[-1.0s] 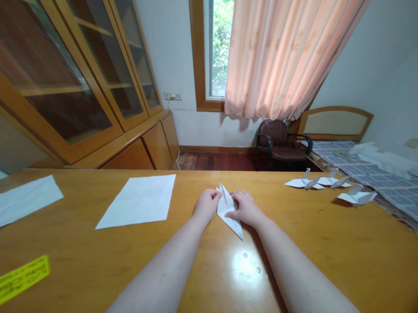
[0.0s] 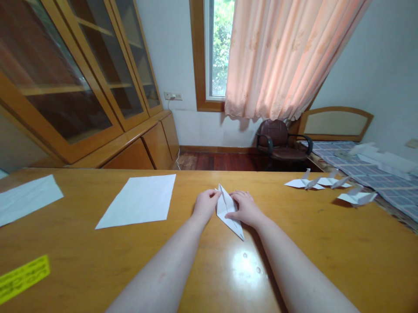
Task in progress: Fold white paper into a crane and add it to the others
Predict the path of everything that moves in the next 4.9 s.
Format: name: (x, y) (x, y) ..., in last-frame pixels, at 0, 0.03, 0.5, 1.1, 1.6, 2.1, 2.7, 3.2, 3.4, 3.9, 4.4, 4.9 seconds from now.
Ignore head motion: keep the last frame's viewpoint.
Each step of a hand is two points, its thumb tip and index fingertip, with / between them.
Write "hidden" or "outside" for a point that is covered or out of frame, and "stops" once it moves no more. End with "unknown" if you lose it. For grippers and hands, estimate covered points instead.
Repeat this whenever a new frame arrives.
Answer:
left hand: (221, 192)/(222, 196) (220, 192)/(222, 196) (220, 192)/(222, 195) (217, 187)/(219, 189) (218, 188)/(220, 191) (220, 192)/(222, 196) (223, 197)/(222, 201) (222, 197)/(224, 201) (222, 198)/(222, 203) (222, 198)/(222, 203) stops

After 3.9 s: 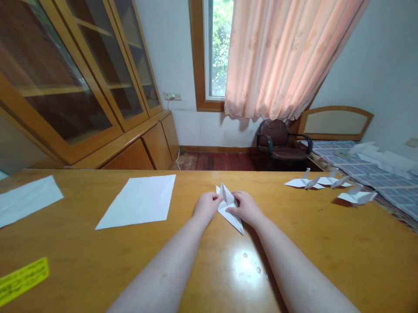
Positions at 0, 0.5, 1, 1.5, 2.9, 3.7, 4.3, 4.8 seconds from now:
left hand: (222, 198)/(222, 203) (222, 198)/(220, 206) (223, 199)/(221, 206) (222, 199)/(222, 203) (223, 200)/(222, 205) (223, 202)/(221, 206) (220, 203)/(217, 190) (221, 202)/(219, 190)

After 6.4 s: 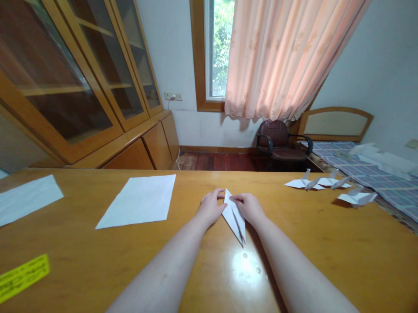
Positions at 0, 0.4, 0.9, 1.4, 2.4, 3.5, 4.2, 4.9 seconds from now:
left hand: (225, 205)/(224, 191) (225, 203)/(225, 195) (223, 203)/(226, 201) (223, 204)/(226, 198) (225, 207)/(229, 195) stops
right hand: (235, 201)/(230, 198) (234, 200)/(229, 199) (233, 200)/(228, 199) (231, 201)/(226, 199) (229, 207)/(225, 195) stops

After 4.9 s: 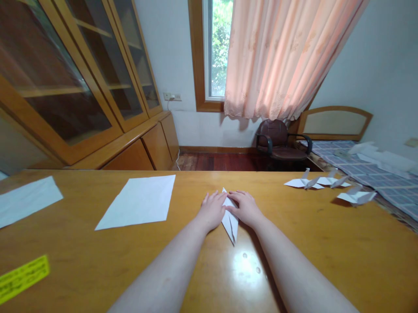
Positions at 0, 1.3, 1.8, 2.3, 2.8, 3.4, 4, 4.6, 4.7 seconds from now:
partly folded white paper crane: (229, 216) (229, 214) (228, 215) (228, 214) (228, 214) (229, 215) (225, 203) (225, 198) (224, 197)
left hand: (225, 206)/(228, 194) (225, 205)/(225, 195) (225, 205)/(225, 194) (225, 205)/(223, 193) (224, 205)/(223, 191) (230, 210)/(229, 199) (223, 205)/(220, 204) (228, 207)/(224, 196) (227, 206)/(224, 196)
right hand: (226, 206)/(226, 195) (231, 204)/(228, 201) (230, 204)/(226, 204) (230, 205)/(226, 202) (229, 208)/(227, 197) (232, 206)/(227, 200) (234, 204)/(227, 204) (231, 205)/(227, 197) (230, 205)/(227, 198)

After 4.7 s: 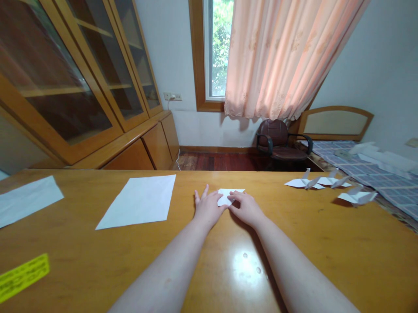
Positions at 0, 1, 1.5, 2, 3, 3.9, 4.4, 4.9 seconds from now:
left hand: (228, 206)/(225, 196) (225, 201)/(225, 201) (223, 201)/(221, 204) (221, 201)/(223, 200) (219, 202)/(225, 197) (221, 203)/(224, 193) stops
right hand: (230, 205)/(227, 198) (231, 202)/(230, 199) (233, 201)/(233, 203) (234, 201)/(233, 202) (232, 202)/(231, 203) (233, 202)/(234, 203) (232, 204)/(231, 197) (232, 205)/(231, 197)

